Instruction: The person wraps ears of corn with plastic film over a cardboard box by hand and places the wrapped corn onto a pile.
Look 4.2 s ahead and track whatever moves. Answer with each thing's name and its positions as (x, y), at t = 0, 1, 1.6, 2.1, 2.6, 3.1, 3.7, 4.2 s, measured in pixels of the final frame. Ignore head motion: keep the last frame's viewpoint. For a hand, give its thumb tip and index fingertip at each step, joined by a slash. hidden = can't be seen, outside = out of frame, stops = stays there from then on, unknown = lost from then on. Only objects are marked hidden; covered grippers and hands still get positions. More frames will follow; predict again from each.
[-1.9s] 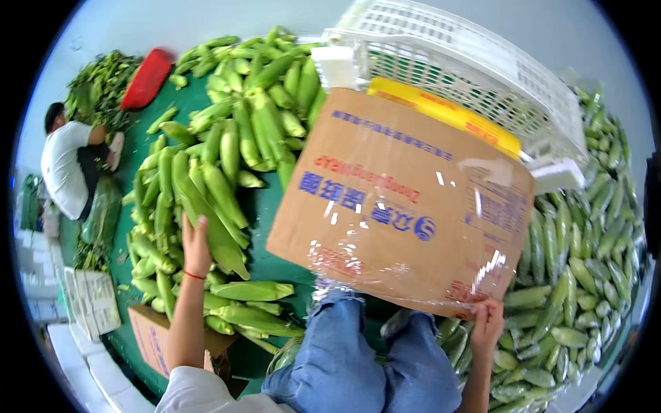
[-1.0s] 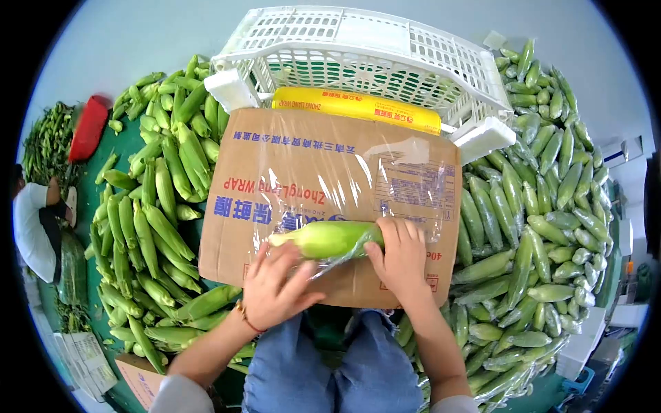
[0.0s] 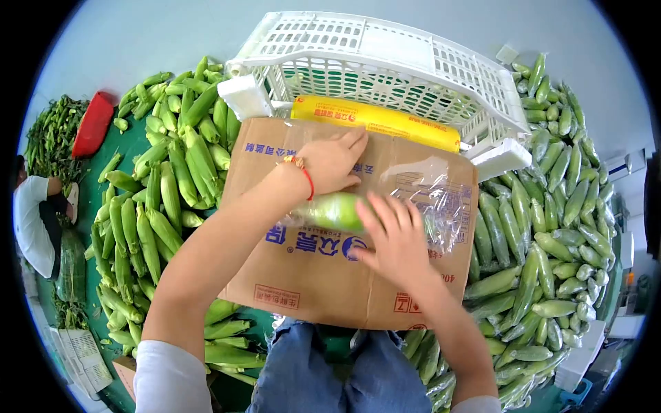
ear of corn in green husk: (341, 213) (351, 275) (418, 314) (547, 285) (535, 305) stops
ear of corn in green husk: hidden hidden hidden hidden hidden (215, 310) (329, 286) (347, 262)
left hand: (356, 179)/(361, 139) (323, 192)/(329, 186) (364, 350)/(359, 288) (335, 310)/(347, 281) (274, 167)/(277, 159) (231, 320)/(219, 293) (301, 312)/(293, 273) (344, 301)/(349, 277)
right hand: (357, 247)/(365, 206) (381, 294)/(343, 311) (505, 263)/(505, 223) (535, 297)/(553, 286) (443, 225)/(442, 223) (428, 324)/(429, 325) (426, 326)/(429, 323) (383, 254)/(396, 233)

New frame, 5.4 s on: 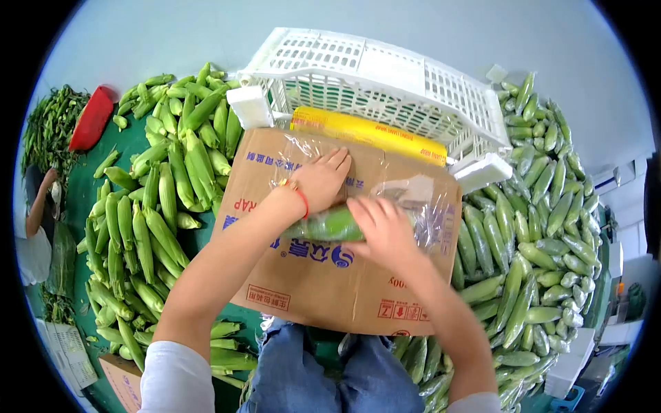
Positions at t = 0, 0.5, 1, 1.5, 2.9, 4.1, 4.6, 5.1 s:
ear of corn in green husk: (346, 223) (353, 332) (362, 288) (405, 318) hidden hidden hidden hidden
left hand: (341, 189)/(345, 151) (349, 184)/(348, 149) (331, 197)/(337, 187) (322, 303)/(325, 325) (321, 171)/(324, 144) (306, 169)/(306, 167) (241, 280)/(242, 281) (209, 341)/(205, 322)
right hand: (348, 243)/(355, 205) (373, 357)/(372, 316) (396, 278)/(327, 290) (497, 314)/(461, 299) (416, 194)/(427, 173) (415, 197)/(417, 191) (419, 300)/(418, 301) (401, 314)/(401, 316)

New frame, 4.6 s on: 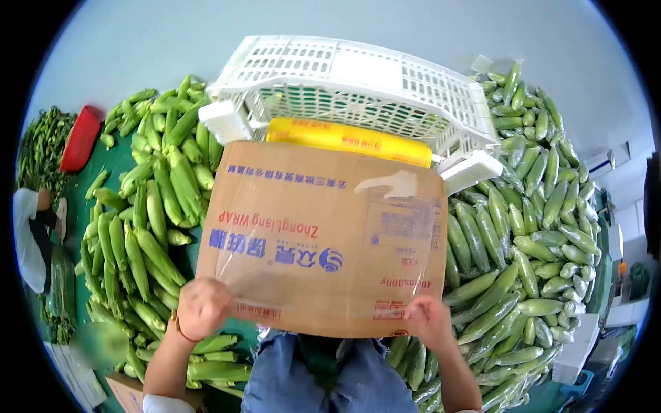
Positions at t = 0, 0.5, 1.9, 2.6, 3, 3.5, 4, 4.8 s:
ear of corn in green husk: hidden (210, 361) (316, 259) (324, 293) (313, 237) (377, 311) (330, 276) (498, 304)
left hand: (226, 299)/(226, 300) (208, 354)/(203, 336) (241, 296)/(243, 292) (313, 290)/(296, 241) (315, 205)/(325, 164) (362, 274)/(380, 247) (258, 222)/(260, 216) (378, 355)/(405, 328)
right hand: (409, 308)/(409, 309) (393, 321)/(392, 323) (347, 263)/(362, 244) (337, 299)/(350, 271) (327, 258)/(336, 223) (387, 313)/(367, 303) (360, 310)/(372, 269) (486, 315)/(491, 306)

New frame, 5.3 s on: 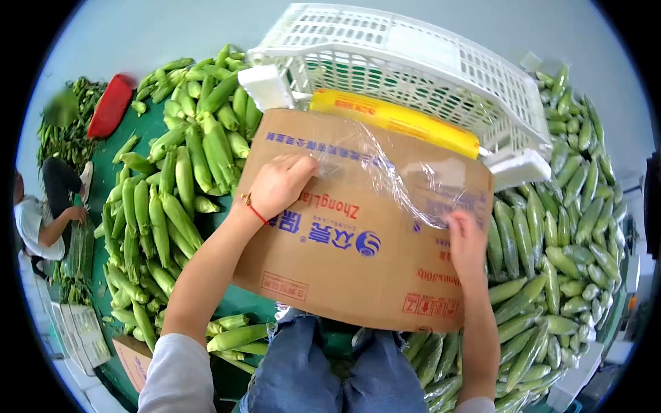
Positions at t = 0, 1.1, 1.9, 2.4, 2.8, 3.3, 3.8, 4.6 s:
ear of corn in green husk: (240, 337) (167, 302) (357, 265) (357, 272) (367, 222) (341, 324) (383, 294) (468, 337)
left hand: (307, 177)/(310, 172) (195, 323)/(180, 312) (310, 299)/(304, 282) (338, 261)/(339, 241) (371, 182)/(363, 133) (365, 175)/(374, 146) (350, 205)/(374, 168) (357, 315)/(366, 301)
right hand: (445, 225)/(449, 217) (422, 319)/(428, 318) (386, 264)/(400, 247) (393, 250)/(401, 257) (363, 264)/(377, 227) (365, 342)/(368, 300) (408, 276)/(334, 308) (507, 253)/(493, 242)

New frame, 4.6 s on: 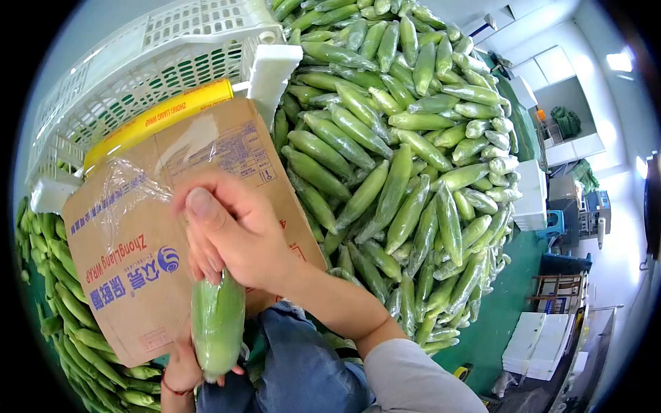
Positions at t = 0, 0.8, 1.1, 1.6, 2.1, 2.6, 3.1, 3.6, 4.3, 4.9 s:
ear of corn in green husk: (218, 322) (390, 184) hidden hidden hidden hidden hidden hidden hidden hidden
ear of corn in green husk: hidden hidden hidden outside (173, 385) (149, 306) (139, 281) (161, 311) (128, 279) (135, 311)
left hand: (179, 335)/(205, 308) (133, 306)/(109, 277) (100, 233)/(96, 225) (180, 389)/(170, 386) (178, 386)/(168, 383) (178, 318)/(169, 282) (169, 340)/(155, 328) (190, 337)/(157, 293) (144, 221)/(132, 170) (97, 263)/(82, 208)
right hand: (192, 200)/(170, 201) (383, 192)/(392, 167) (206, 177)/(207, 169) (291, 295)/(293, 295) (272, 298)/(271, 297) (276, 308)/(274, 305) (170, 265)/(175, 239) (174, 286)/(196, 264) (171, 282)/(159, 246) (189, 267)/(166, 321)

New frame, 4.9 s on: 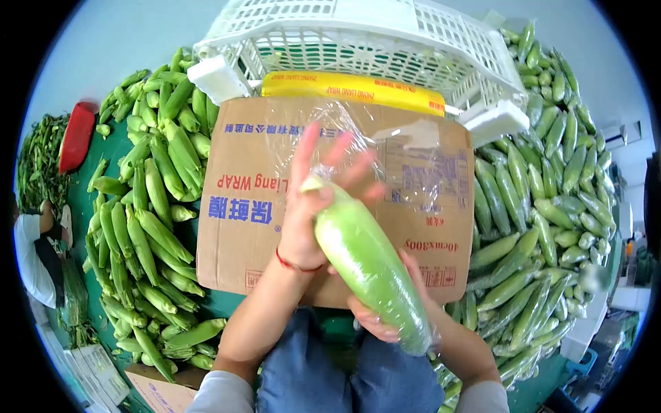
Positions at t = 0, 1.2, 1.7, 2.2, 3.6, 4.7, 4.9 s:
ear of corn in green husk: (367, 266) (533, 288) hidden hidden hidden hidden hidden
ear of corn in green husk: hidden hidden hidden (170, 334) (339, 239) (332, 198) (330, 276)
left hand: (328, 191)/(317, 123) (426, 328)/(460, 300) (284, 205)/(284, 170) (236, 301)/(235, 303) (316, 300)/(308, 277) (339, 164)/(341, 118) (341, 166)/(341, 121)
right hand: (398, 245)/(351, 283) (513, 295)/(501, 279) (438, 242)/(443, 215) (445, 289)/(443, 291) (367, 243)/(383, 217) (343, 226)/(357, 193) (354, 297)/(363, 258)

